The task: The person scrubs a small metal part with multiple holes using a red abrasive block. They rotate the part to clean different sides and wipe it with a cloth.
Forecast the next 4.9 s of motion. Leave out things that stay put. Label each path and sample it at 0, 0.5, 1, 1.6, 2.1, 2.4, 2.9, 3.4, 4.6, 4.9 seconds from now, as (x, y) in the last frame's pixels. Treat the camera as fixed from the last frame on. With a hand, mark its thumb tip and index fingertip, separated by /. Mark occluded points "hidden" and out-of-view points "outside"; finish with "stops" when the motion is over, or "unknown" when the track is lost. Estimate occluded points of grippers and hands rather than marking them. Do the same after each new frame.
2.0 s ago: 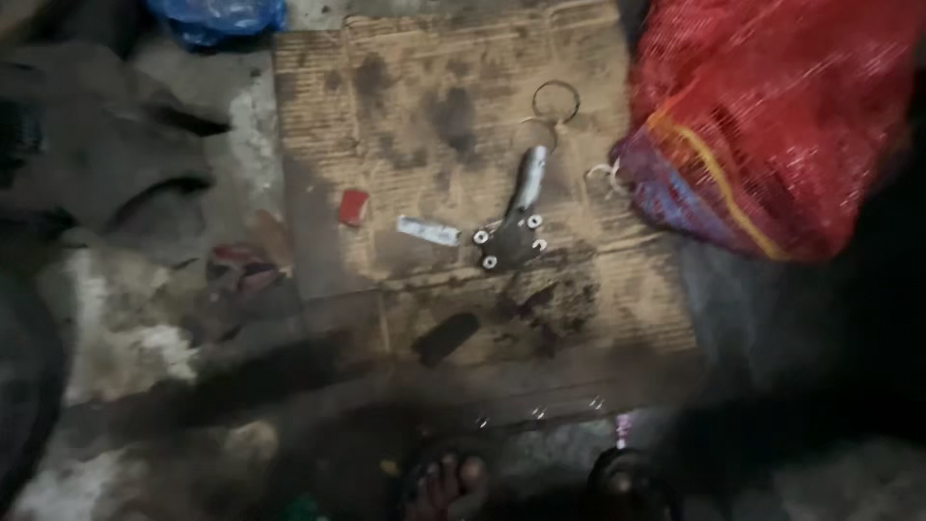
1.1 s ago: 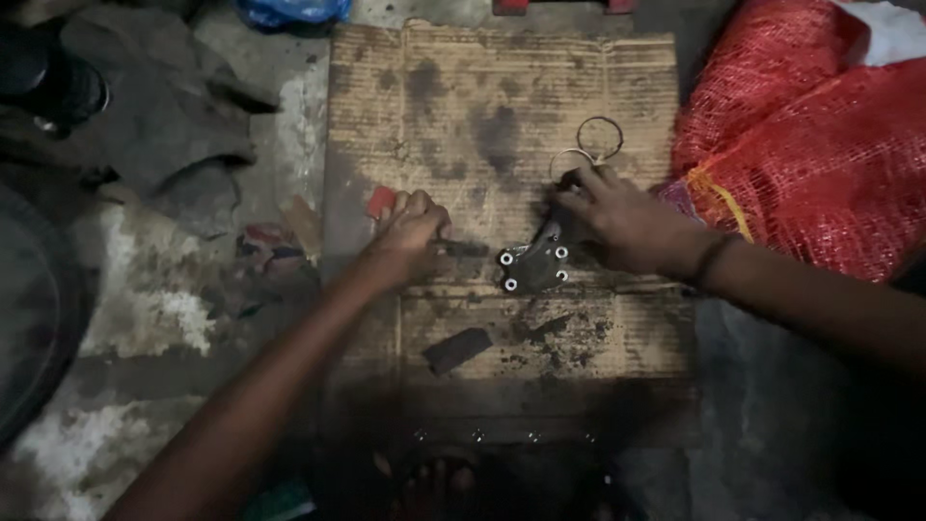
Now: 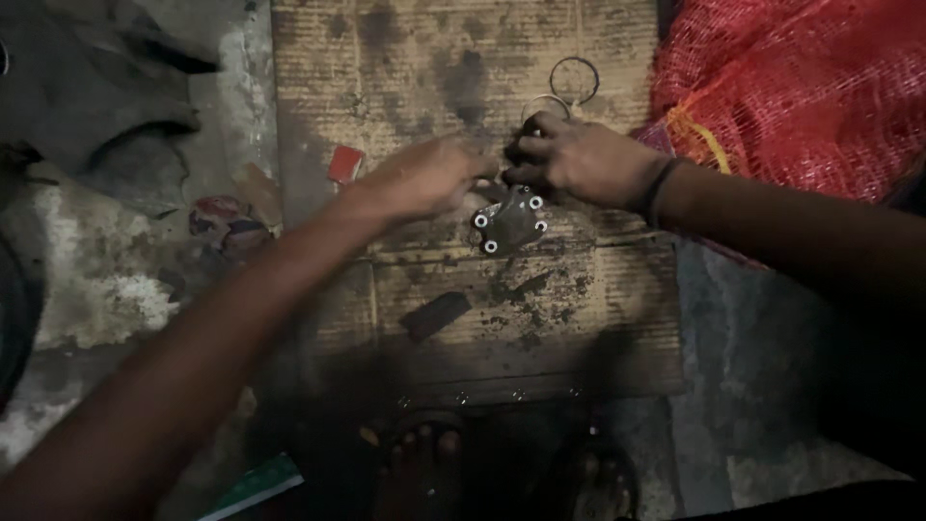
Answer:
metal part with four-hole plate and cylindrical shaft: (519, 200) (526, 202) (516, 201) (529, 203) (530, 203) (525, 203) (527, 206) (525, 204) (540, 218) (540, 218)
small flat scraper blade: (489, 188) (488, 201) hidden hidden hidden (493, 184) (507, 181) (470, 158) (511, 47) (503, 114)
left hand: (476, 191)/(493, 183) (462, 196)/(473, 192) (437, 182)/(447, 175) (449, 176)/(449, 177) (482, 165)/(477, 173) (475, 167)/(475, 175) (484, 190)/(491, 182) (473, 160)/(464, 151) (514, 40)/(496, 19) (490, 109)/(485, 94)
right hand: (547, 182)/(504, 173) (559, 178)/(502, 172) (560, 183)/(512, 169) (576, 184)/(522, 175) (570, 185)/(522, 176) (571, 188)/(521, 175) (573, 201)/(524, 174) (557, 194)/(514, 171) outside/(129, 414) (556, 153)/(527, 85)

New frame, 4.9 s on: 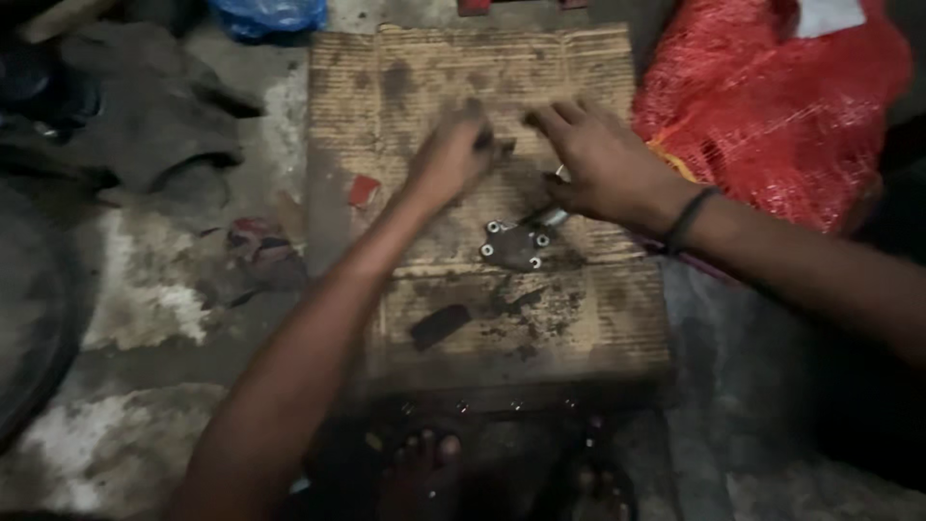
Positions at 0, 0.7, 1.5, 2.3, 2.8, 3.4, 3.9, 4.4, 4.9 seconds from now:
metal part with four-hole plate and cylindrical shaft: (532, 229) (540, 235) (542, 264) (542, 266) (544, 264) (556, 268) stops
small flat scraper blade: (501, 148) (503, 202) (507, 262) (528, 273) (536, 267) (527, 266) (520, 265) stops
left hand: (494, 148)/(490, 135) (496, 249)/(491, 246) (500, 269)/(500, 272) (520, 280)/(517, 283) (526, 269)/(524, 271) (527, 266)/(521, 270) (515, 262)/(512, 261) (518, 258)/(511, 261) (511, 261)/(506, 258)
right hand: (550, 183)/(523, 125) (571, 236)/(554, 210) (566, 275)/(568, 248) (567, 279)/(570, 253) (574, 280)/(572, 254) (577, 282)/(578, 256) stops

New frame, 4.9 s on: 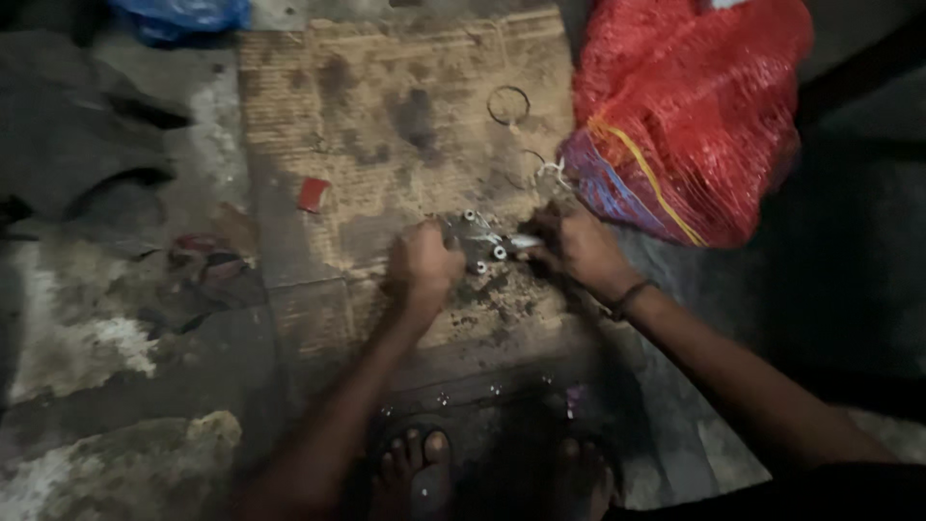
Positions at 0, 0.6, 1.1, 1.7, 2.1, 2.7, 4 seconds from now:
metal part with four-hole plate and cylindrical shaft: (503, 242) (498, 238) (504, 243) (504, 243) (506, 243) (502, 238) (483, 244)
small flat scraper blade: (469, 246) (465, 244) hidden hidden hidden (488, 235) (471, 242)
left hand: (460, 242)/(456, 239) (461, 243)/(451, 244) (477, 239)/(472, 242) (491, 240)/(486, 247) (496, 261)/(488, 270) (508, 248)/(503, 260) (485, 248)/(472, 245)
right hand: (526, 251)/(527, 224) (524, 254)/(524, 224) (524, 255)/(524, 227) (525, 254)/(523, 227) (529, 254)/(525, 229) (539, 255)/(525, 230) (518, 270)/(512, 243)

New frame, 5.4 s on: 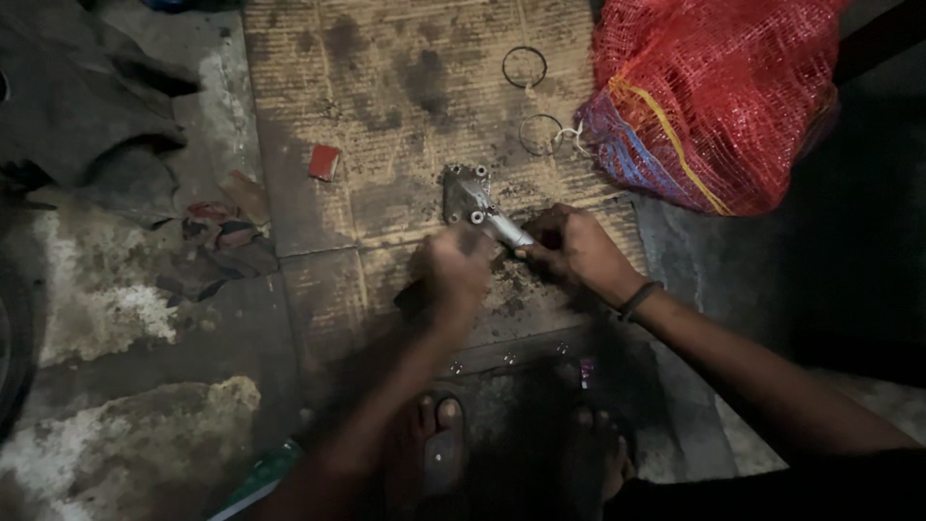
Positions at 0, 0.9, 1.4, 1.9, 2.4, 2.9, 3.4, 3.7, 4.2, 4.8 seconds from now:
small flat scraper blade: (467, 239) (471, 212) (459, 204) (484, 206) (495, 221) (494, 230) (447, 182) (470, 186) (418, 181) (422, 205)
left hand: (493, 229)/(484, 232) (482, 217)/(473, 216) (466, 222)/(458, 215) (489, 235)/(493, 228) (483, 239)/(480, 233) (480, 243)/(479, 225) (457, 190)/(444, 178) (467, 190)/(467, 192) (442, 183)/(433, 191) (447, 194)/(438, 200)

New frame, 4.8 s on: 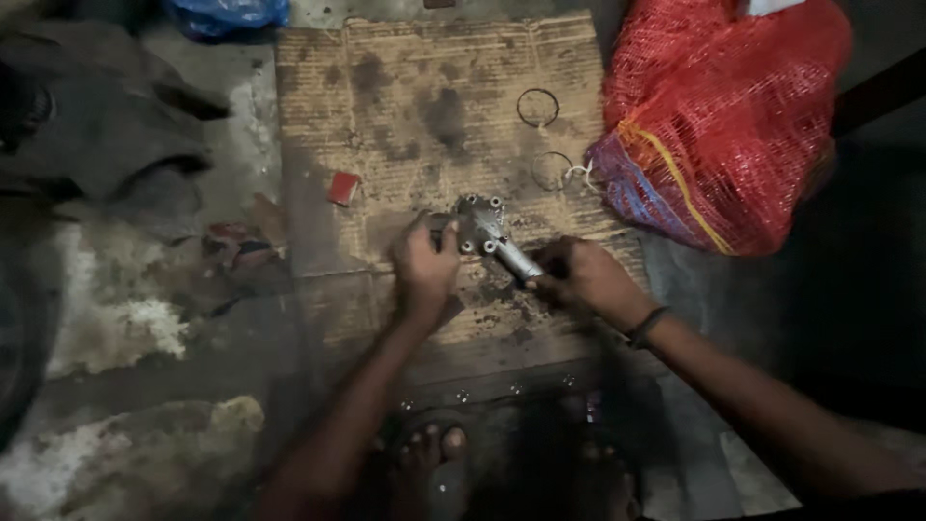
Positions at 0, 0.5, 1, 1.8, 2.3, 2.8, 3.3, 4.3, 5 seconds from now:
small flat scraper blade: (440, 229) (468, 229) (442, 215) (466, 203) (456, 209) (455, 220) (473, 238) (472, 240) (487, 259)
left hand: (464, 220)/(455, 224) (467, 228)/(455, 230) (458, 212)/(446, 203) (466, 204)/(457, 194) (460, 205)/(453, 202) (457, 217)/(445, 209) (474, 248)/(477, 240) (475, 255)/(473, 251) (481, 262)/(474, 262)
right hand: (533, 284)/(542, 270) (535, 281)/(541, 268) (537, 280)/(537, 267) (537, 279)/(540, 263) (533, 281)/(534, 259) (531, 284)/(532, 261) (515, 277)/(517, 247) stops

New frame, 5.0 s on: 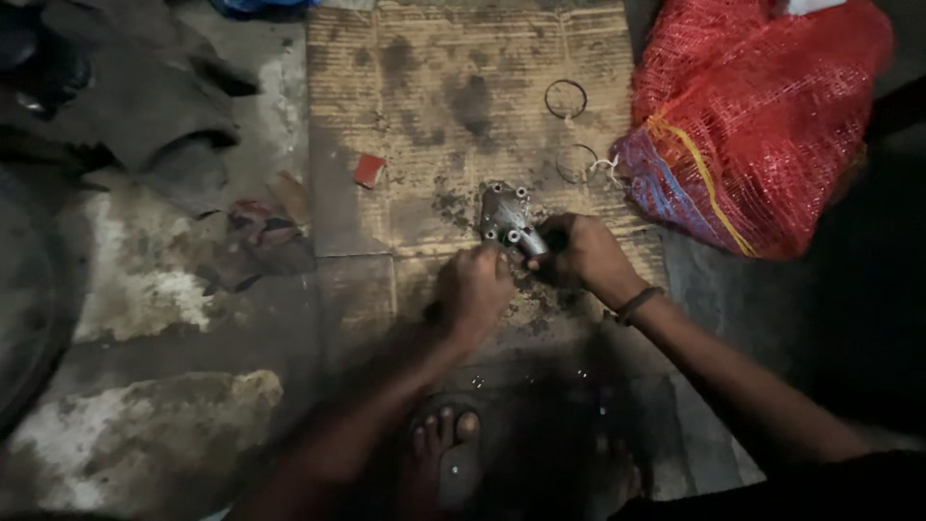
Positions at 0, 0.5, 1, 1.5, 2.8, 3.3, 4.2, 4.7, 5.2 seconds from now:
metal part with four-hole plate and cylindrical shaft: (519, 227) (521, 227) (530, 234) (530, 234) (530, 234) (522, 212) (533, 194) stops
small flat scraper blade: (501, 250) hidden hidden hidden (473, 96) (472, 177) (473, 183) hidden hidden
left hand: (494, 253)/(487, 253) (469, 256)/(464, 246) (500, 236)/(508, 228) (505, 124)/(506, 112) (465, 121)/(465, 96) (465, 184)/(472, 172) (468, 208)/(469, 189) (477, 214)/(473, 191) (475, 210)/(472, 189)
right hand: (527, 267)/(537, 238) (539, 260)/(544, 219) (574, 91)/(575, 83) (269, 162)/(250, 60) (606, 107)/(649, 77) (540, 168)/(548, 162) (552, 140)/(556, 137) (546, 137)/(553, 138) (545, 134)/(553, 138)

